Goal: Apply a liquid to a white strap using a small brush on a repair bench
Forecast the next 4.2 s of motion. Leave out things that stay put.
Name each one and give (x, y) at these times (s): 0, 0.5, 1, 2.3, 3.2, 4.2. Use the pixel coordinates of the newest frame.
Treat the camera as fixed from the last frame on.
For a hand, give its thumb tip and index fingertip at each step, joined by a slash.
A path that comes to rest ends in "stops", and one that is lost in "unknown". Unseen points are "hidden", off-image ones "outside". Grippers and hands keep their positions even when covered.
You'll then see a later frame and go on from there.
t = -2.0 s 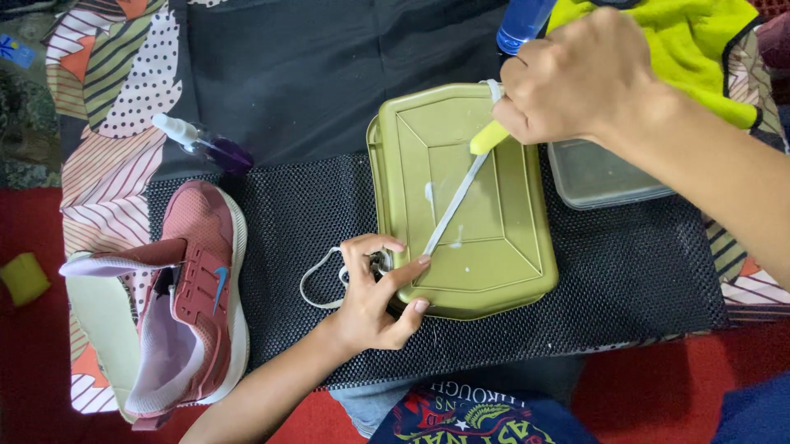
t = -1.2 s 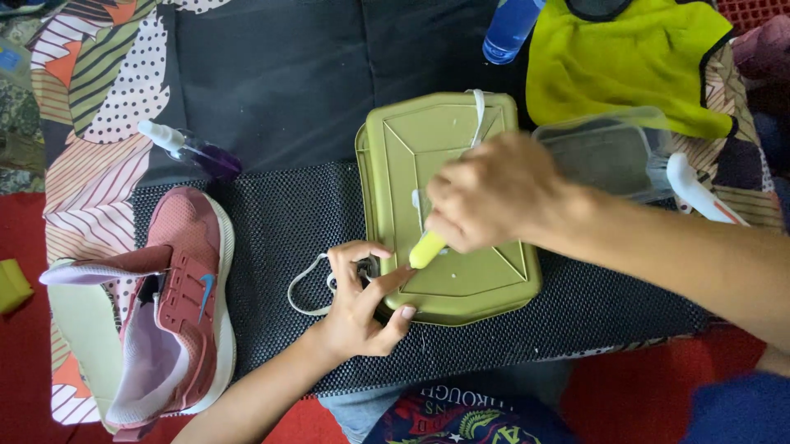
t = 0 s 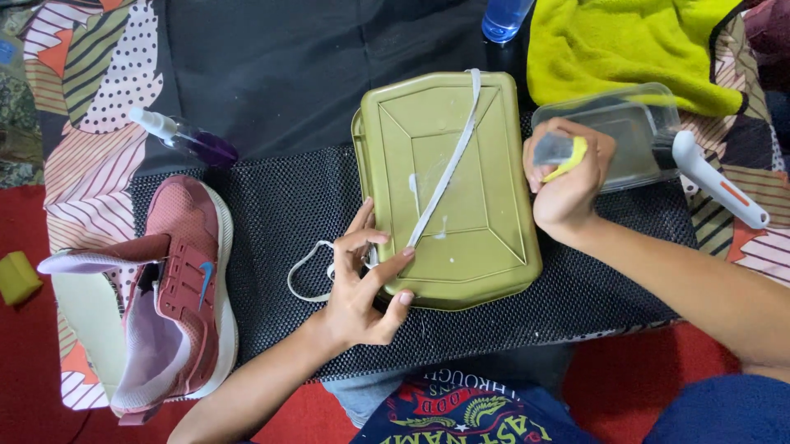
yellow-handled brush: (571, 158) (595, 139) (420, 235) (416, 123) (487, 56) (502, 36)
white shoelace: (421, 226) (425, 227) (373, 262) (423, 222) stops
left hand: (411, 291)/(418, 257) (414, 292)/(421, 256) (411, 294)/(416, 257) (410, 293)/(413, 257) (411, 295)/(400, 255) (389, 283)/(386, 275)
right hand: (569, 128)/(552, 178) (604, 111)/(564, 166) (432, 174)/(471, 195) (429, 103)/(503, 151) (495, 91)/(473, 61) (500, 65)/(506, 60)

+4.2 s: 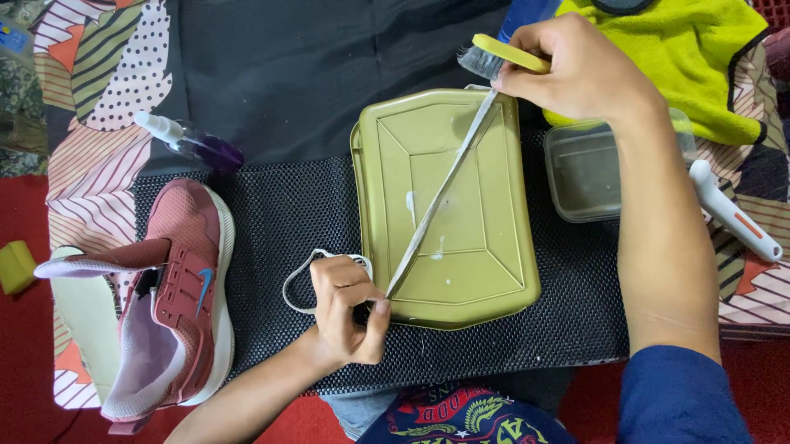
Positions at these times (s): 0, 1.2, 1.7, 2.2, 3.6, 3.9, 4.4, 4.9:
yellow-handled brush: (507, 54) (518, 60) (449, 163) (461, 168) (480, 147) (477, 132) (477, 133) (486, 108)
white shoelace: (420, 234) (402, 231) (394, 237) (384, 229) (412, 235) (420, 240) (426, 238) (431, 237)
left hand: (383, 300)/(379, 293) (356, 270)/(350, 248) (365, 272)/(360, 262) (363, 282)/(357, 252) (394, 264)/(393, 257) (396, 277)/(405, 272) (402, 302)/(417, 270) (403, 304)/(415, 273)
right hand: (505, 84)/(511, 79) (516, 89)/(520, 72) (474, 168)/(445, 147) (485, 177)/(447, 156) (507, 161)/(471, 139) (517, 138)/(475, 121) (505, 143)/(483, 124) (486, 141)/(507, 96)

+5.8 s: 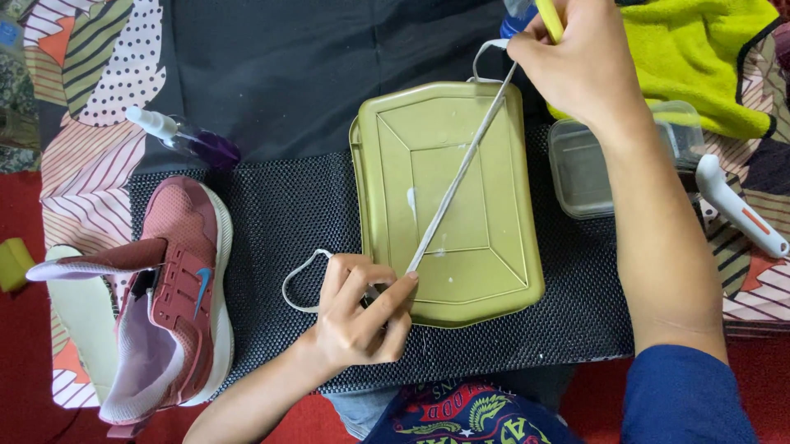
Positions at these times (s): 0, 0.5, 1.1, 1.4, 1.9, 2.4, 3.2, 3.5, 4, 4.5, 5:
yellow-handled brush: (548, 16) (542, 24) (578, 30) (613, 21) (531, 47) (525, 47) (518, 47) (517, 49) (528, 43) (470, 179) (477, 150)
white shoelace: (432, 231) (431, 234) (430, 238) (431, 234) (431, 241) (398, 254) (411, 243) (407, 238) (422, 236) (418, 241) (416, 244)
left hand: (407, 304)/(416, 275) (402, 300)/(407, 282) (409, 301)/(411, 279) (406, 303)/(413, 271) (396, 299)/(407, 275) (359, 311)/(362, 298) (375, 279)/(377, 256) (376, 286)/(382, 269) (394, 315)/(399, 273) (399, 309)/(402, 276) (409, 315)/(402, 276)
right hand: (524, 44)/(531, 51) (528, 48)/(538, 52) outside/(609, 20) outside/(655, 35) (506, 82)/(509, 69) (504, 82)/(514, 72) (500, 83)/(514, 73) (500, 82)/(514, 73) (507, 81)/(521, 72) (484, 125)/(502, 141) (481, 92)/(525, 111)

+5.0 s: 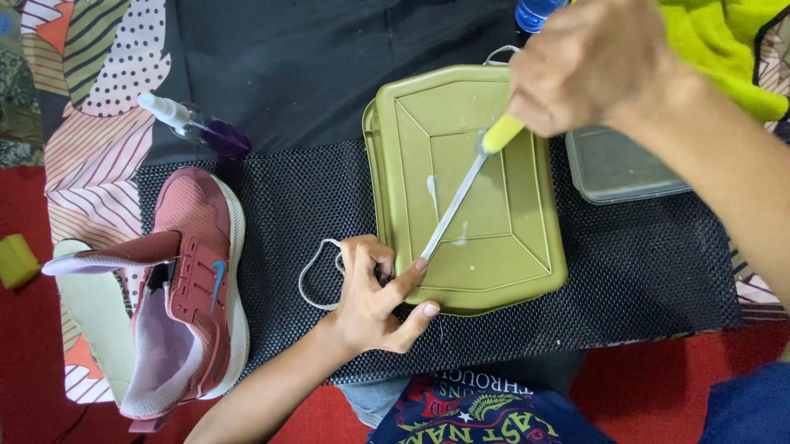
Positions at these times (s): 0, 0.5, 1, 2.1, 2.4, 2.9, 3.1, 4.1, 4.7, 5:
yellow-handled brush: (502, 132) (489, 149) (480, 169) (490, 154) (602, 109) (612, 152) (615, 144) (463, 219) (435, 232) (467, 167)
white shoelace: (441, 229) (440, 230) (441, 232) (437, 233) (443, 229) (442, 232) (442, 231) (435, 238) (414, 255) (429, 237)
right hand: (508, 71)/(554, 90) (498, 86)/(541, 109) (491, 109)/(528, 129) (502, 93)/(543, 114) (667, 56)/(677, 72) (651, 108)/(680, 121) (657, 98)/(698, 122) (477, 156)/(503, 169) (447, 176)/(488, 191) (494, 115)/(537, 129)

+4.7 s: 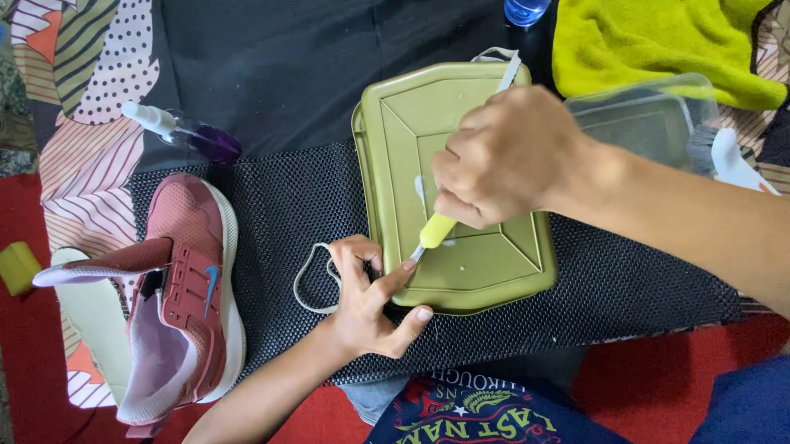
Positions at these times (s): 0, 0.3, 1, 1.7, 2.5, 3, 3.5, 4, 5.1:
yellow-handled brush: (438, 228) (470, 161) (452, 201) (501, 112) (475, 154) (487, 116) (501, 104) (499, 104) (498, 114)
white shoelace: (417, 253) (432, 233) (435, 239) (438, 229) stops
right hand: (450, 171)/(492, 186) (497, 107)/(542, 121) (457, 145)/(497, 154) (513, 47)/(550, 74) (484, 89)/(521, 105) (499, 41)/(548, 79) (524, 36)/(549, 56) (522, 29)/(560, 62) (516, 45)/(553, 69)

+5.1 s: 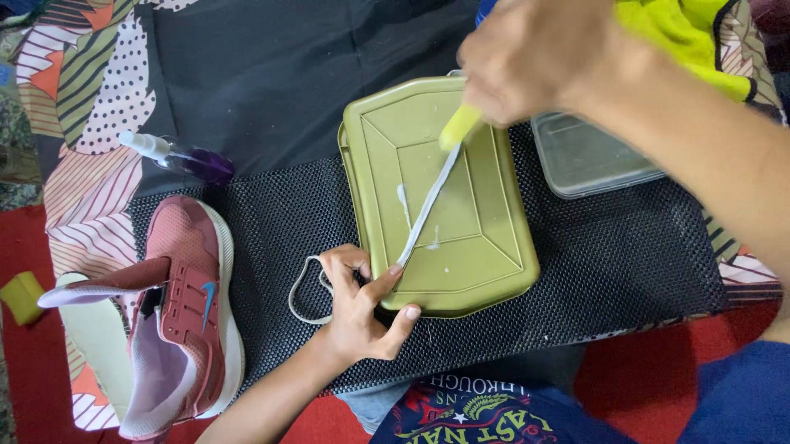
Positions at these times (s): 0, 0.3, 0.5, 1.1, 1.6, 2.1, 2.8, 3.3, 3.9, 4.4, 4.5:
yellow-handled brush: (460, 126) (456, 151) (499, 58) (495, 60) (493, 63) (445, 174) (436, 198) (448, 153) (523, 20) (461, 133) (485, 93)
right hand: (469, 64)/(505, 82) (457, 90)/(491, 113) (509, 14)/(542, 39) (498, 21)/(515, 38) (484, 57)/(519, 85) (453, 116)/(484, 129) (437, 146)/(467, 150) (452, 89)/(499, 109) (507, 7)/(532, 35) (474, 80)/(506, 100) (497, 37)/(518, 50)

